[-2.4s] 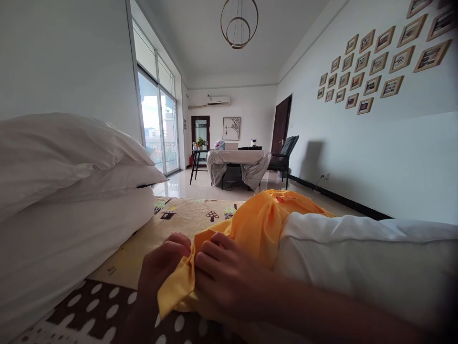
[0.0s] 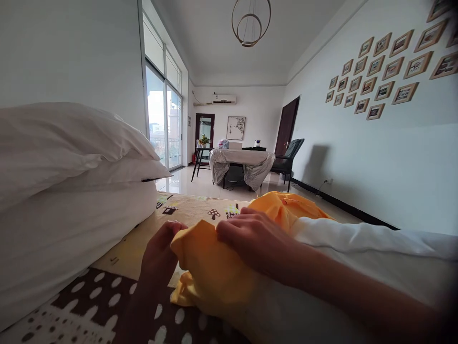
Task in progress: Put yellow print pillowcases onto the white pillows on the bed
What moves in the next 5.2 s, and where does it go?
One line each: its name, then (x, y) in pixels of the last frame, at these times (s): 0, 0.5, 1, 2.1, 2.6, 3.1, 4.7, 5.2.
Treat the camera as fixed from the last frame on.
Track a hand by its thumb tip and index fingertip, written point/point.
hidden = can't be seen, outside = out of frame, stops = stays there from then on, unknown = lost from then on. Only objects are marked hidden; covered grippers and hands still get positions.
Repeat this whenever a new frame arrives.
yellow printed pillowcase: (213, 269) (209, 281) (206, 282) (223, 268) (225, 273) (224, 263) (211, 263) (220, 255)
white pillow: (351, 268) (351, 268) (351, 268) (351, 268) (351, 268) (351, 268) (351, 268) (402, 321)
left hand: (188, 235)/(180, 236) (185, 237)/(181, 236) (174, 238)/(172, 233) (198, 255)/(196, 252) (201, 255)/(205, 266) (200, 265)/(204, 280) (183, 235)/(182, 242) unknown
right hand: (224, 235)/(228, 244) (193, 234)/(193, 237) (192, 236)/(187, 238) (204, 219)/(199, 221) (200, 219)/(199, 226) (199, 219)/(197, 219) (227, 238)/(228, 235) unknown

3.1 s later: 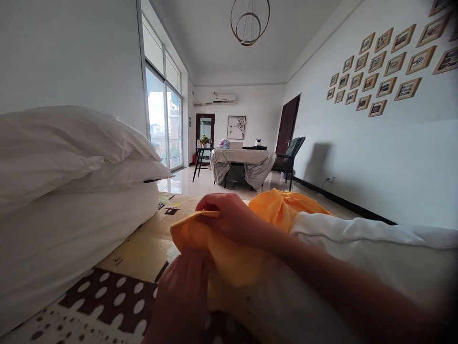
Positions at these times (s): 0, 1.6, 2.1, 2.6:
yellow printed pillowcase: (225, 260) (213, 260) (221, 252) (237, 235)
white pillow: (351, 266) (351, 266) (414, 323) outside
left hand: (202, 262)/(207, 277) (185, 234)/(185, 240) unknown
right hand: (201, 217)/(199, 217) (228, 235)/(229, 233) unknown

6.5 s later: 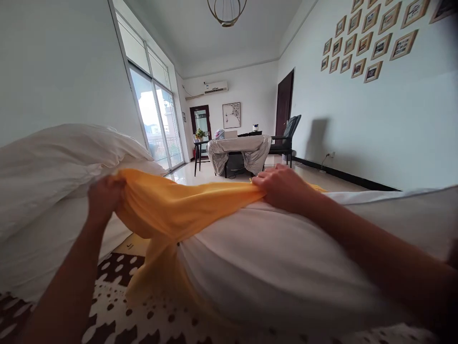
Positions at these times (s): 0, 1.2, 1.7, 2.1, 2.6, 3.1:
white pillow: (293, 258) (278, 229) (271, 231) (265, 231) (270, 225) (273, 239)
right hand: (266, 187)/(262, 188) (221, 223)/(219, 214) (229, 243)/(223, 233) unknown

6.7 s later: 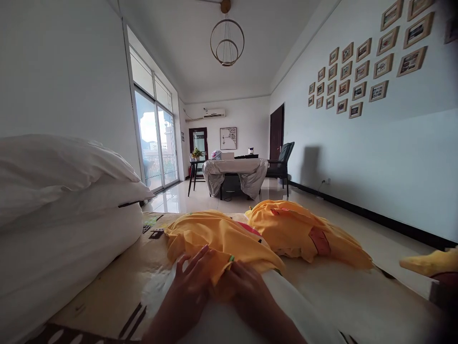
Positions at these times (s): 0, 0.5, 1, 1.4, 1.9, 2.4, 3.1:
yellow printed pillowcase: (218, 245) (218, 244) (212, 248) (215, 258) (214, 259) (214, 259) (209, 264)
white pillow: (229, 311) (233, 326) stops
left hand: (201, 281)/(218, 270) (211, 277)/(212, 284) (211, 290)/(214, 295) (191, 276)/(195, 262) (196, 273)/(201, 272) (170, 261)/(166, 275) (180, 279)/(175, 290)
right hand: (227, 281)/(218, 280) (237, 284)/(228, 258) (266, 252)/(257, 248) (280, 264)/(261, 251) (273, 284)/(253, 272) (277, 265)/(266, 259) (271, 289)/(265, 301)

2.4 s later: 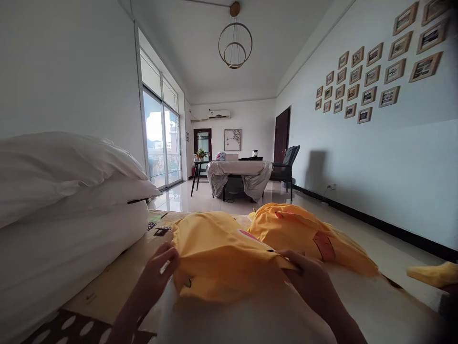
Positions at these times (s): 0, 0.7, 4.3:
yellow printed pillowcase: (222, 256) (216, 261) (236, 260)
white pillow: (240, 320) (240, 320) outside
left hand: (180, 256)/(176, 269) (188, 274)/(183, 284) (171, 256)/(149, 265)
right hand: (283, 265)/(272, 260) (277, 288)/(271, 299) (359, 267)/(358, 273)

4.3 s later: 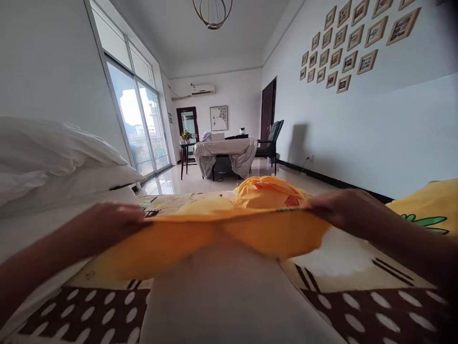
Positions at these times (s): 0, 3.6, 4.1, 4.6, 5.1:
yellow printed pillowcase: (215, 225) (208, 211) stops
white pillow: (225, 291) hidden (220, 242) (221, 245) (222, 247)

